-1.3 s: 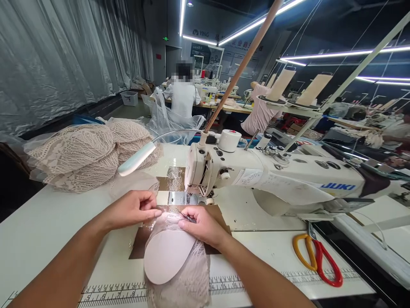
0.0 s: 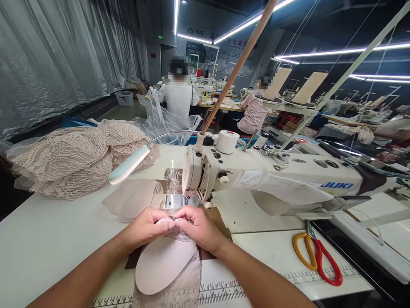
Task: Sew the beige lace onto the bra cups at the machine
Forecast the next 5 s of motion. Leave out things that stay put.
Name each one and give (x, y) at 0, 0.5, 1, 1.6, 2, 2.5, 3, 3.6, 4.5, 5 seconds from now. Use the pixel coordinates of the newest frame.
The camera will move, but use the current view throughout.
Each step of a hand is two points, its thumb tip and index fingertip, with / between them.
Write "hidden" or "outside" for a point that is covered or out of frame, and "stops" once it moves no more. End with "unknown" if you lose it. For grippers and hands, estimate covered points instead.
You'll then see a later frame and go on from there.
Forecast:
beige bra cup with lace: (168, 263) (168, 260) (165, 265) (167, 268) (169, 265) (207, 273) (205, 278) (211, 276) stops
beige bra cup with lace: (133, 198) (133, 198) (133, 198) (133, 198) (135, 197) (128, 244) (139, 269) (149, 264) (157, 260) (151, 258)
small dark thread snips: (181, 219) (187, 220) (183, 219) (179, 224) (188, 227) (197, 250) (180, 219) (182, 218) (190, 217) (183, 221)
left hand: (176, 223)/(166, 234) (168, 218)/(164, 206) (176, 227)/(170, 232) (178, 233)/(160, 235) (161, 203)/(163, 195) (155, 206)/(149, 213) (167, 227)/(166, 222) (173, 225)/(170, 235) (155, 242)/(156, 239) (164, 226)/(166, 224)
right hand: (176, 221)/(174, 220) (182, 229)/(176, 212) (178, 227)/(174, 212) (174, 229)/(173, 228) (176, 233)/(173, 220) (205, 248)/(203, 254) (172, 225)/(177, 231) (181, 222)/(174, 216) (179, 223)/(183, 228) (175, 228)/(178, 231)

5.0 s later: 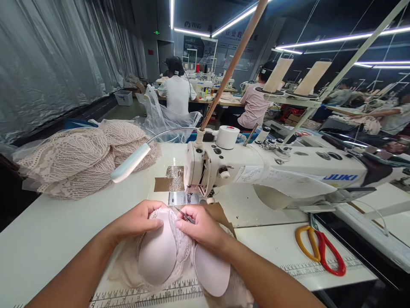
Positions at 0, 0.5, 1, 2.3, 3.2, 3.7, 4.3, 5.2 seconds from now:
beige bra cup with lace: (156, 252) (156, 253) (159, 260) (161, 256) (160, 260) (159, 264) (164, 259) (162, 260)
small dark thread snips: (186, 216) (183, 210) (176, 218) (179, 212) (176, 221) (176, 221) (190, 217) (218, 205)
left hand: (168, 222)/(169, 221) (174, 215)/(163, 227) (177, 223)/(164, 232) (177, 221)/(179, 227) (179, 224)/(168, 234) (181, 227)/(163, 233) (159, 193)/(169, 211) (167, 226)/(159, 228)
right hand: (178, 224)/(181, 226) (182, 214)/(178, 209) (176, 222)/(177, 221) (182, 217)/(180, 212) (176, 225)/(176, 221) (176, 223)/(176, 222) (184, 222)/(187, 222) (224, 245)/(222, 244)

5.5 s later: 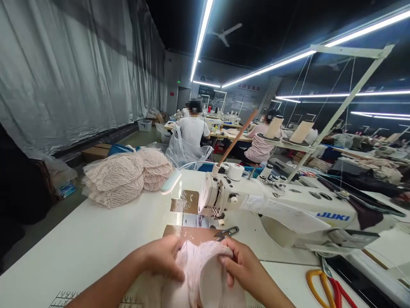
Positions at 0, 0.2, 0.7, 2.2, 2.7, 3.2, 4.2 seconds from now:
beige bra cup with lace: (217, 278) (176, 260) (146, 149) hidden hidden hidden hidden
beige bra cup with lace: (176, 278) (141, 267) (99, 143) hidden hidden hidden hidden
stack of beige lace bra cups: (126, 175) (126, 175) (126, 175) (126, 232) (157, 270) (156, 284) (140, 297)
left hand: (181, 278)/(183, 259) (137, 260)/(133, 261) (97, 149)/(98, 149) (103, 206)/(116, 205) unknown
right hand: (220, 257)/(220, 260) (181, 246)/(178, 247) (154, 158)/(148, 146) (145, 182)/(150, 188) (172, 211)/(168, 207) (139, 244)/(144, 234) (139, 249)/(142, 229)

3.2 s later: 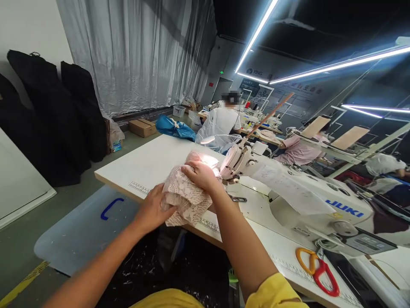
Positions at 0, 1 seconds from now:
stack of beige lace bra cups: (188, 190) (175, 191)
left hand: (173, 201)/(172, 190) (153, 233)/(150, 233)

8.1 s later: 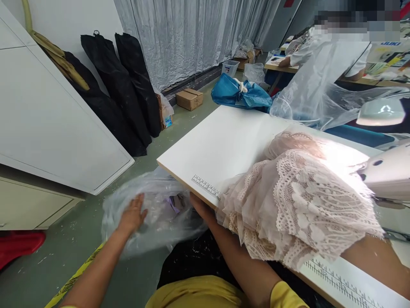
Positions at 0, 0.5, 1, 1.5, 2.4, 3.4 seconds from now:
clear plastic bag: (151, 214) (137, 208) (137, 218) (127, 225) stops
purple paper with QR codes: (176, 204) (179, 202) (166, 203) (175, 267) (170, 219) (160, 211)
left hand: (153, 210)/(149, 197) (181, 199)/(180, 192) (164, 198)/(162, 202) (168, 241)/(170, 227) (145, 205)/(147, 204) (149, 219)/(150, 217)
right hand: (187, 191)/(186, 191) (184, 213)/(179, 198) (191, 230)/(189, 215) (187, 240)/(181, 222) (189, 216)/(189, 215) (180, 212)/(181, 213)

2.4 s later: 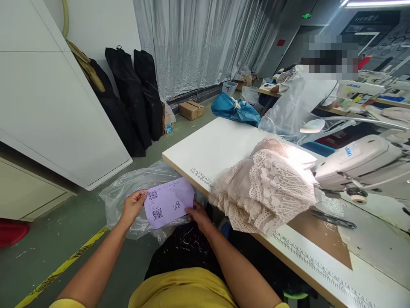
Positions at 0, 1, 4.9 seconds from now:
purple paper with QR codes: (169, 203) (159, 200) hidden
left hand: (147, 192)/(148, 192) (148, 207)/(147, 206) unknown
right hand: (184, 205)/(184, 205) (176, 205)/(176, 206) unknown

